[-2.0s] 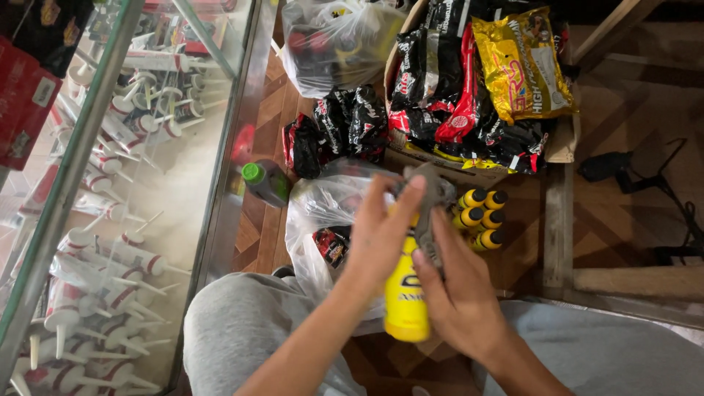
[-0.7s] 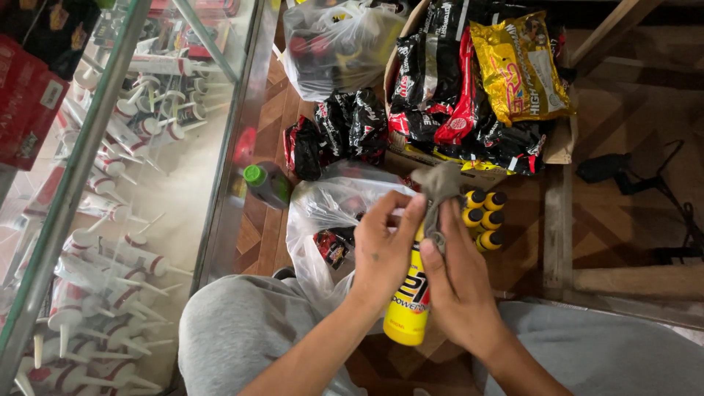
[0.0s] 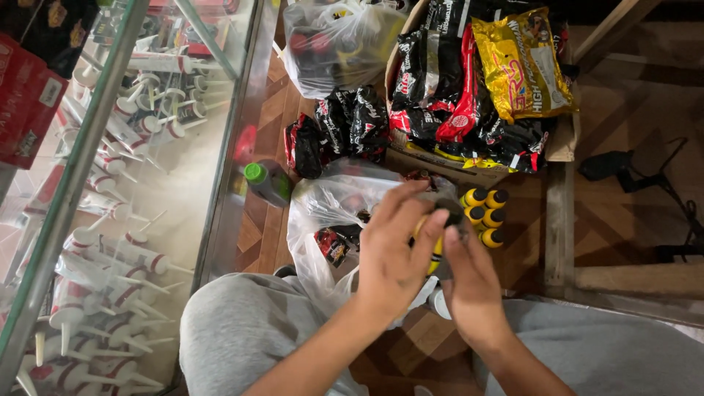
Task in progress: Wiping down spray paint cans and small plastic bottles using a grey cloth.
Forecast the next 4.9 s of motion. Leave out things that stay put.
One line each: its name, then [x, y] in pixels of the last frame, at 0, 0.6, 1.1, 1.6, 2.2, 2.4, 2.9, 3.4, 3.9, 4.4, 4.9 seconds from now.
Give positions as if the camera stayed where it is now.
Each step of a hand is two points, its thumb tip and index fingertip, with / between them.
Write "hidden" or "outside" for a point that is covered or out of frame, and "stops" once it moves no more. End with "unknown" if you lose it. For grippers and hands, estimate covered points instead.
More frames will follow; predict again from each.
grey cloth: [445, 220] [478, 182] [468, 193] [424, 211] [474, 202] [489, 208] [440, 224] [526, 191] [537, 201] [527, 188] [528, 197]
yellow bottle with black cap: [436, 236] [475, 218] [436, 183] [408, 171] [435, 211] [447, 216] [414, 186] [476, 229] [473, 255] [472, 231] [470, 245]
left hand: [440, 214]/[432, 203] [471, 262]/[456, 187] [424, 205]/[422, 169] [376, 183]/[403, 188] [407, 202]/[437, 211] [431, 214]/[450, 209] [413, 202]/[395, 183] [474, 255]/[454, 211] [461, 241]/[476, 262] [485, 264]/[445, 219] [469, 246]/[466, 245]
right hand: [449, 235]/[446, 212] [528, 188]/[505, 172] [443, 259]/[463, 199] [399, 288]/[401, 240] [478, 218]/[477, 197] [475, 208]/[495, 186] [428, 255]/[428, 235] [532, 212]/[532, 185] [543, 205]/[529, 179] [534, 198]/[527, 173] [478, 232]/[501, 190]

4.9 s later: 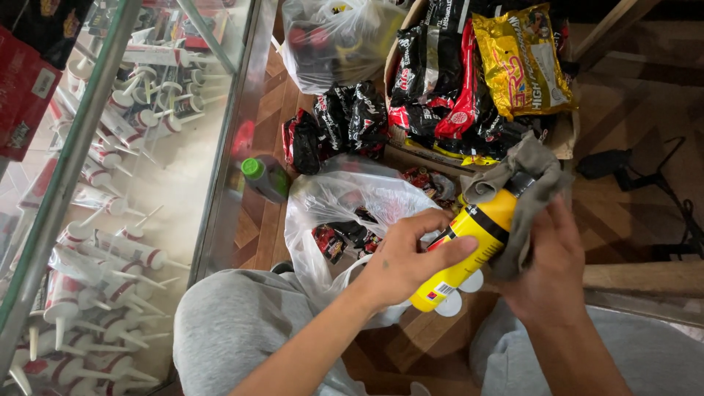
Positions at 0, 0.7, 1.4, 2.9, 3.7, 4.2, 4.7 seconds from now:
grey cloth: [530, 196] [514, 189] [456, 224] [512, 203] [441, 241] [520, 200] [419, 267]
yellow bottle with black cap: [471, 244] [467, 218] [432, 199] [467, 236] [425, 188] [471, 240] [391, 181]
left hand: [470, 245]/[466, 245] [466, 234]/[456, 214] [416, 210]/[412, 188] [439, 217]/[462, 216] [411, 195]/[404, 179] [449, 228]/[467, 224] [375, 169]/[385, 151]
right hand: [479, 231]/[503, 188] [514, 212]/[516, 184] [437, 236]/[443, 210] [501, 221]/[493, 201] [423, 276]/[428, 238] [513, 221]/[507, 202] [407, 293]/[418, 241]

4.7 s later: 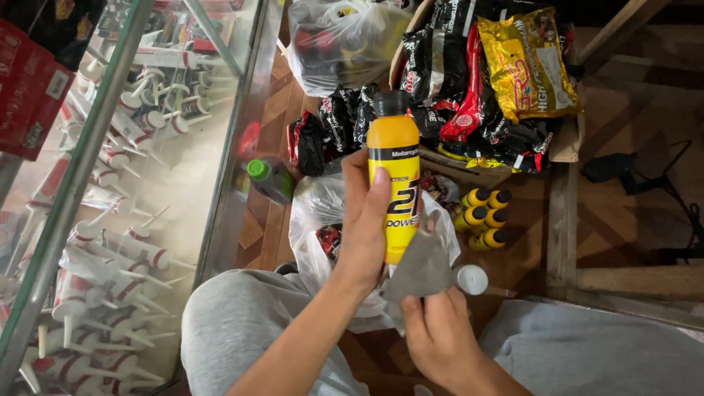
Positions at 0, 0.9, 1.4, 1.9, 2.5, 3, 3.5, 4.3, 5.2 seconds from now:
grey cloth: [421, 267] [442, 255] [444, 260] [659, 219] outside outside outside outside [600, 200]
yellow bottle with black cap: [394, 181] [420, 209] [421, 203] [475, 211] [523, 329] hidden hidden [485, 329] [485, 329]
yellow bottle with black cap: [489, 240] [489, 240] [489, 240] [489, 240] [489, 240] [489, 240] [489, 240] [484, 237] [451, 194]
left hand: [378, 170]/[388, 153] [398, 208]/[407, 171] [437, 232]/[395, 174] [474, 228]/[464, 187] [512, 340]/[520, 320] [481, 327]/[487, 315] [480, 335]/[483, 324] [493, 248]/[477, 245] [459, 137]/[465, 118]
right hand: [410, 293]/[421, 241] [437, 273]/[433, 255] [460, 252]/[454, 249] outside/[679, 211] outside outside outside outside [643, 215]/[638, 213]

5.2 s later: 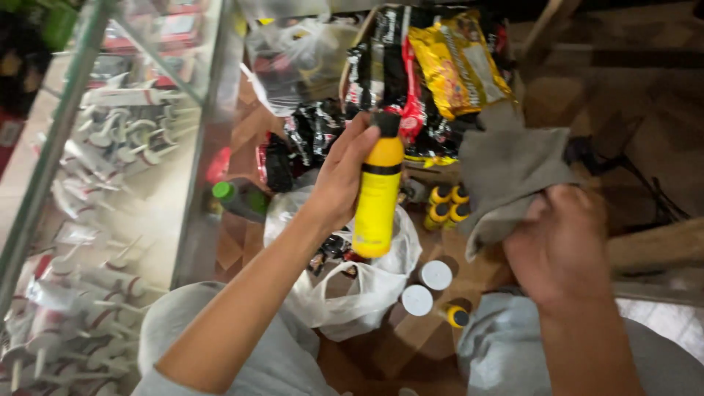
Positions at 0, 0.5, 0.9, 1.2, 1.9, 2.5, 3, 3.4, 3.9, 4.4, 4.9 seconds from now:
grey cloth: [512, 176] [391, 192] [355, 223] [393, 201] [423, 181] [425, 191] [408, 202] [407, 207] [372, 228] [380, 204] [360, 193]
yellow bottle with black cap: [378, 187] [368, 218] [326, 194] [365, 231] [388, 207] [378, 220] [370, 224] [349, 219] [346, 203] [363, 189] [351, 205]
left hand: [374, 133]/[383, 114] [363, 167]/[363, 159] [300, 146]/[305, 136] [360, 184]/[362, 170] [382, 195]/[384, 154] [361, 190]/[373, 150] [355, 188]/[367, 150] [344, 183]/[358, 141] [302, 156]/[321, 150] [350, 178]/[359, 148] [352, 183]/[366, 153]
right hand: [550, 185]/[544, 184] [374, 206]/[392, 156] [348, 248]/[360, 185] [376, 213]/[389, 175] [418, 195]/[404, 182] [420, 193]/[395, 180] [401, 205]/[394, 175] [400, 227]/[391, 213] [363, 252]/[383, 209] [382, 234]/[399, 165] [378, 225]/[363, 171]

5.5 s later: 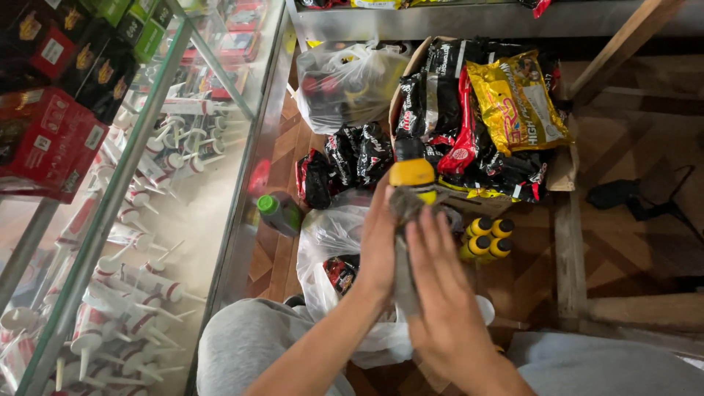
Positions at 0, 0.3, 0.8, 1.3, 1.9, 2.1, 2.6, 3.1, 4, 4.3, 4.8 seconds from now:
grey cloth: [406, 242] [432, 225] [409, 257] [444, 225] [419, 245] [424, 236] [485, 207] [490, 203] [529, 219] [512, 192] [389, 254]
yellow bottle with black cap: [411, 198] [425, 231] [395, 205] [436, 233] [402, 195] [410, 201] [461, 268] [466, 272] [470, 283] [465, 255] [391, 197]
left hand: [393, 193]/[407, 170] [409, 204]/[441, 196] [363, 175]/[408, 175] [434, 205]/[443, 194] [394, 170]/[407, 170] [399, 172]/[402, 181] [450, 227]/[479, 249] [458, 226]/[483, 254] [484, 245]/[486, 275] [465, 223]/[465, 221] [359, 165]/[379, 176]
right hand: [411, 284]/[417, 223] [422, 262]/[454, 199] [407, 287]/[434, 220] [433, 261]/[470, 193] [406, 284]/[435, 222] [401, 289]/[439, 225] [510, 213]/[505, 178] [526, 205]/[491, 196] [561, 203]/[527, 201] [525, 225]/[522, 196] [399, 309]/[408, 243]

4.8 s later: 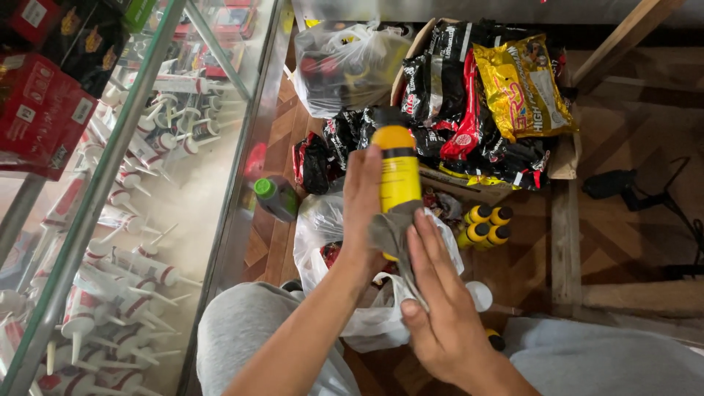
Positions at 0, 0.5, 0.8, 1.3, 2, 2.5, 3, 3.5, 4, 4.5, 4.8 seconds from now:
grey cloth: [396, 242] [488, 211] [453, 211] [416, 210] [506, 225] [610, 243] [684, 267] outside outside outside [694, 261]
yellow bottle with black cap: [396, 185] [471, 230] [490, 214] [514, 268] [606, 266] outside [571, 315] [559, 309] [547, 304] stops
left hand: [364, 151]/[384, 162] [449, 205]/[452, 195] [472, 226]/[437, 181] [500, 296]/[503, 235] [500, 310]/[500, 241] [506, 248]/[484, 199] [523, 322]/[536, 303] [512, 315]/[512, 302] [524, 276]/[510, 266] [470, 224]/[469, 206] [473, 222]/[475, 213]
right hand: [406, 297]/[414, 231] [492, 227]/[486, 185] [480, 236]/[439, 211] [480, 252]/[458, 236] [481, 244]/[463, 231] [671, 209]/[626, 204] outside outside outside outside outside/[686, 232]

